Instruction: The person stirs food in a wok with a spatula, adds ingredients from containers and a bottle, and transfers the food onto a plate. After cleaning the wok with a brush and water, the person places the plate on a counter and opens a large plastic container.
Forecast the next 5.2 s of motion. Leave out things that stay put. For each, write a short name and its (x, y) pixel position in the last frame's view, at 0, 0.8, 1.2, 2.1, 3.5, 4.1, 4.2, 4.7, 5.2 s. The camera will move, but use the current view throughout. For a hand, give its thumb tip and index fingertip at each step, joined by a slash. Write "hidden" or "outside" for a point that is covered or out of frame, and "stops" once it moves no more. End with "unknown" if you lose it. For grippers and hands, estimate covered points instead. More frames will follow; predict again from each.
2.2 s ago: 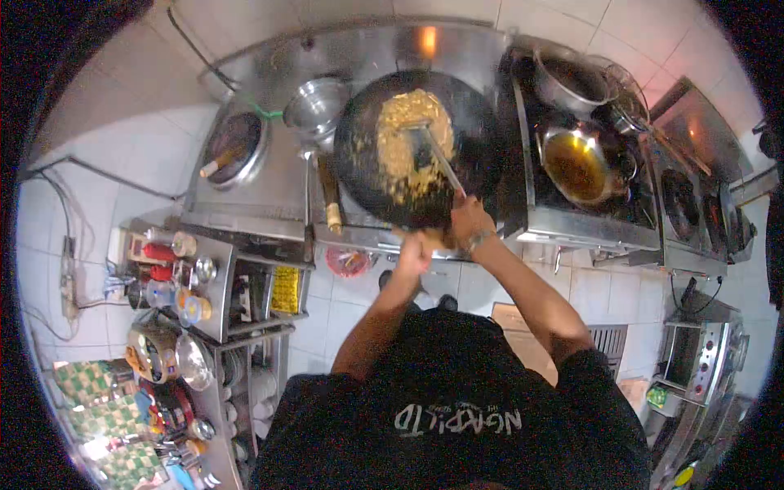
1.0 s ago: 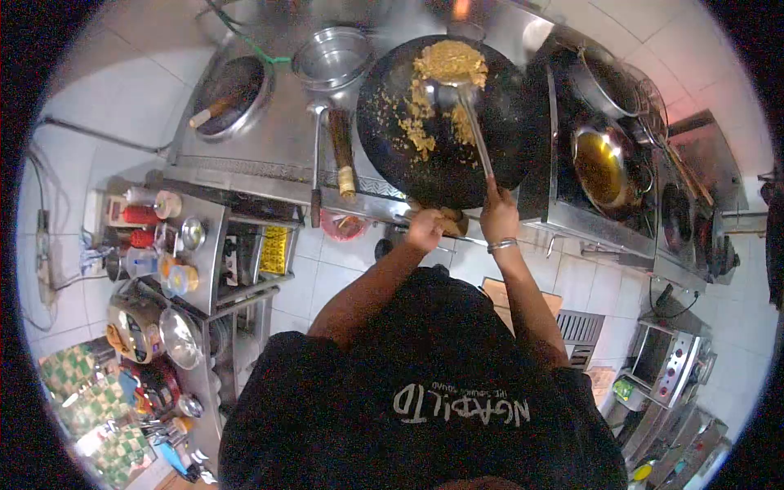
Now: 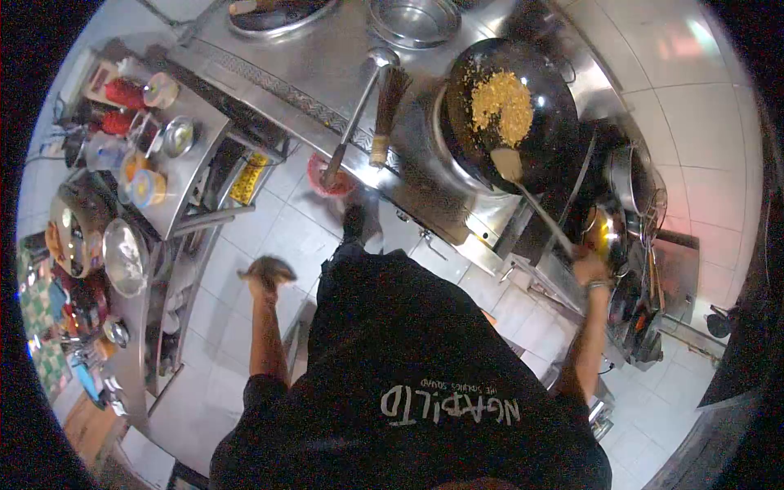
large black wok: (512, 115) (512, 115) (512, 115) (512, 115) (518, 117) (511, 154) (514, 150) (522, 159) (533, 158)
long metal spatula: (544, 216) (537, 174) (547, 164) (531, 167) (517, 151) (566, 271) (543, 236) (541, 216) (546, 226)
brown cloth: (270, 269) (274, 254) (271, 255) (296, 202) (479, 183) (493, 213) (488, 206) (493, 215) (494, 202)
left hand: (256, 260)/(271, 255) (269, 253)/(273, 247) (260, 247)/(270, 242) (275, 202)/(288, 189) (495, 170)/(497, 175) (492, 185)/(496, 186) (486, 186)/(490, 189) (494, 207)/(497, 207) (502, 217)/(505, 213)
right hand: (566, 256)/(569, 250) (563, 171)/(574, 188) (568, 179)/(574, 183) (520, 224)/(535, 211) (525, 192)/(526, 187) (574, 289)/(574, 279) (544, 263)/(543, 258) (541, 250)/(541, 245) (551, 226)/(552, 217)

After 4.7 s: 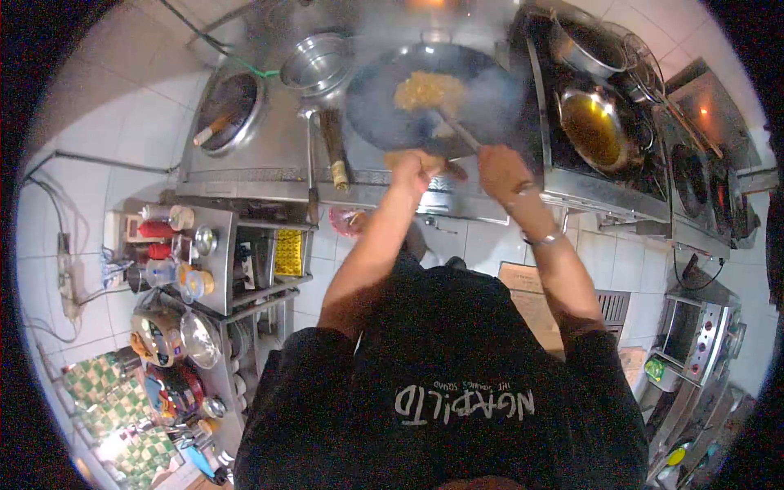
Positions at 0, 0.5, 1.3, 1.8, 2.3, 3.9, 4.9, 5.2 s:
large black wok: (429, 102) (436, 93) (421, 114) (420, 107) (423, 81) stops
long metal spatula: (461, 131) (464, 135) (469, 141) (451, 108) (464, 132) (480, 90) (476, 122) (475, 122)
brown cloth: (429, 163) (417, 151) (430, 203) (414, 179) (403, 184) (406, 256) (366, 334) (377, 315)
left hand: (425, 155)/(426, 154) (434, 158)/(437, 154) (424, 185)/(421, 187) (420, 166)/(426, 167) (385, 176)/(396, 174) (394, 252)/(406, 251) (346, 338)/(354, 328) (348, 331)/(360, 317)
right hand: (486, 161)/(488, 157) (470, 132)/(470, 124) (500, 168)/(500, 165) (476, 164)/(476, 140) (483, 181)/(491, 172) (488, 61)/(503, 53) (484, 149)/(485, 141) (488, 175)/(490, 169)

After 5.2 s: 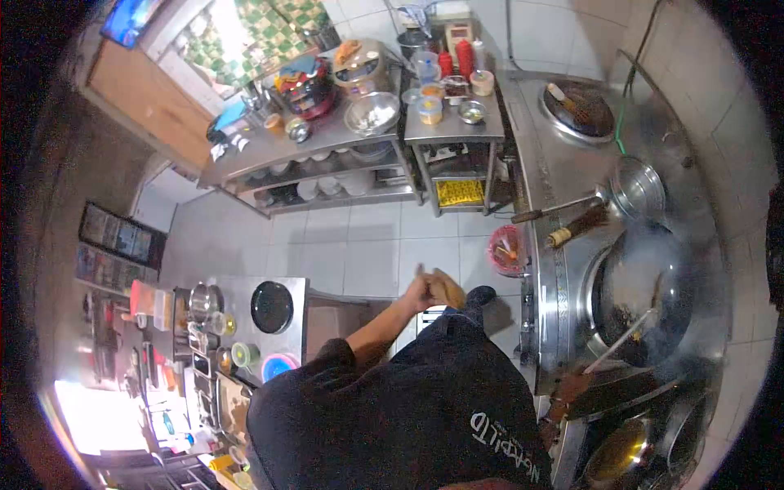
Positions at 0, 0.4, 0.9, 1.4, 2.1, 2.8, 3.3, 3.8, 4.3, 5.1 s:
large black wok: (646, 293) (646, 293) (644, 286) (641, 295) (629, 293) (634, 288) (642, 291) (637, 292) (641, 294) (644, 296)
long metal spatula: (619, 343) (615, 344) (643, 298) (629, 304) (606, 333) (617, 331) (581, 348) (629, 309) (649, 320) (608, 325)
brown cloth: (446, 290) (562, 302) (595, 289) (596, 311) (580, 315) (592, 299) (592, 295) (590, 304) (594, 298) (591, 283)
left hand: (426, 265)/(442, 274) (573, 285)/(575, 294) (609, 300)/(610, 301) (617, 294)/(618, 302) (591, 301)/(593, 307) (604, 287)/(603, 292) (600, 297)/(600, 301) (604, 301)/(599, 308) (600, 292)/(601, 296) (596, 285)/(592, 295)
right hand: (578, 365)/(581, 365) (583, 369)/(589, 370) (624, 320)/(625, 324) (617, 340)/(616, 344) (595, 353)/(597, 359) (579, 332)/(582, 343) (543, 361)/(540, 372) (644, 326)/(645, 332) (661, 335)/(658, 341) (574, 326)/(578, 330)

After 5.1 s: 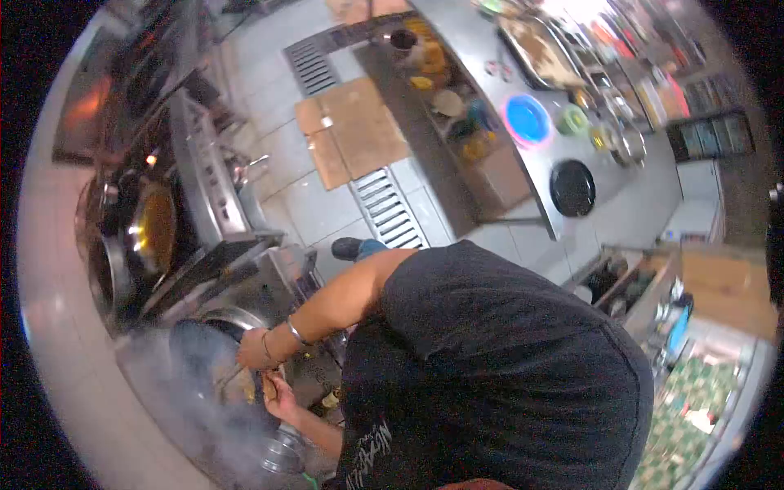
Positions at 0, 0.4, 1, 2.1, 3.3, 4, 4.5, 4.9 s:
large black wok: (214, 380) (238, 392) (231, 393) (391, 119) outside (368, 220) (426, 245) (469, 231)
long metal spatula: (232, 374) (258, 354) (413, 194) (642, 216) (626, 282) (635, 241) (571, 221) (540, 202)
brown cloth: (270, 382) (271, 397) (288, 397) (367, 204) (125, 49) (404, 290) (444, 315) (458, 339)
left hand: (263, 382)/(263, 371) (260, 394)/(259, 383) (280, 415)/(276, 407) (372, 206)/(365, 196) (156, 48)/(147, 24) (370, 296)/(373, 276) (427, 306)/(428, 298) (458, 331)/(450, 315)
right hand: (262, 357)/(256, 353) (296, 348)/(287, 347) (479, 248)/(479, 249) (625, 276)/(626, 271) (598, 313)/(596, 311) (624, 263)/(621, 253) (598, 227)/(603, 215) (563, 206)/(572, 194)

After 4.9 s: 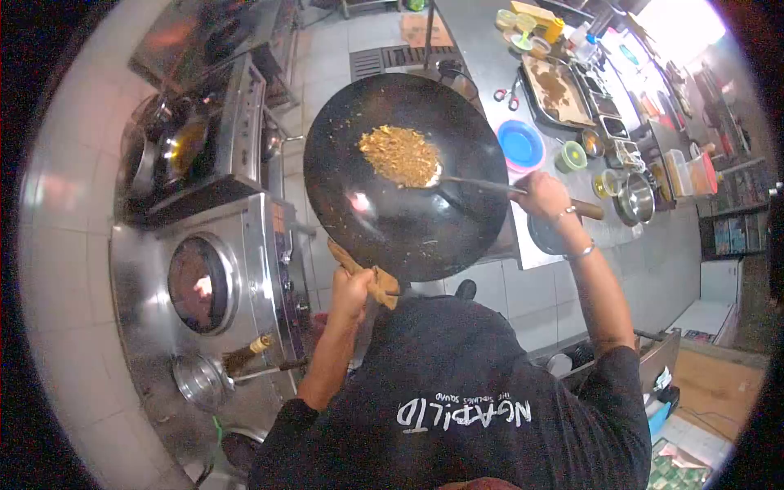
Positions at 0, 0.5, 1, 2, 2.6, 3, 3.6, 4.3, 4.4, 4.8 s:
large black wok: (405, 178) (490, 193) (443, 128) (151, 191) (180, 214) (297, 160) (487, 194) (494, 194) (491, 196) (490, 187)
long metal spatula: (492, 185) (567, 199) (648, 257) (611, 222) (624, 230) (638, 175) (554, 165) (521, 173) (515, 173) (579, 209)
brown cloth: (371, 279) (433, 276) (373, 192) (166, 228) (208, 254) (301, 262) (432, 278) (432, 275) (430, 276) (432, 259)
left hand: (371, 268)/(372, 255) (424, 258)/(428, 251) (365, 171)/(368, 170) (183, 200)/(185, 196) (206, 234)/(210, 227) (280, 252)/(288, 244) (424, 260)/(427, 252) (431, 265)/(432, 255) (428, 264)/(429, 256) (417, 232)/(417, 237)
right hand: (515, 192)/(530, 187) (592, 217)/(597, 210) (659, 277)/(663, 275) (623, 222)/(623, 216) (635, 219)/(632, 214) (666, 199)/(673, 203) (580, 163)/(582, 164) (551, 189)/(554, 181) (541, 184)/(544, 178) (600, 227)/(601, 218)

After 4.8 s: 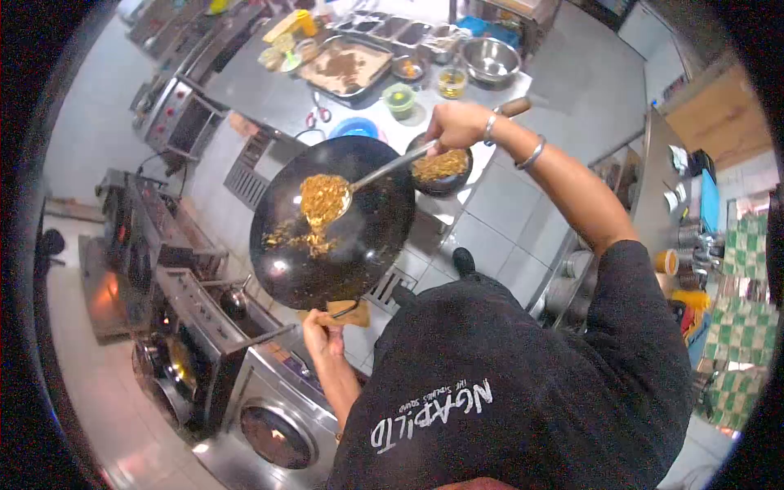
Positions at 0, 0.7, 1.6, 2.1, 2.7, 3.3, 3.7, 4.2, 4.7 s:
large black wok: (332, 223) (182, 357) (209, 432) (209, 334) (320, 217) (344, 206) (368, 196) (386, 188) (395, 187)
long metal spatula: (402, 160) (491, 128) (452, 121) (464, 39) (347, 161) (367, 159) (389, 147) (443, 120) (457, 107)
brown cloth: (344, 314) (212, 372) (243, 443) (266, 380) (344, 306) (326, 311) (334, 302) (346, 296) (364, 297)
left hand: (317, 307)/(317, 313) (208, 372)/(207, 367) (237, 434)/(238, 435) (255, 387)/(257, 390) (317, 302)/(318, 302) (312, 301)/(312, 297) (316, 287)/(317, 283) (323, 277)/(323, 269) (339, 277)/(337, 268)
right hand: (435, 151)/(433, 140) (504, 116)/(502, 109) (443, 110)/(437, 107) (510, 26)/(525, 23) (417, 165)/(385, 147) (436, 156)/(402, 147) (445, 142)/(419, 137) (484, 103)/(462, 101) (493, 93)/(472, 95)

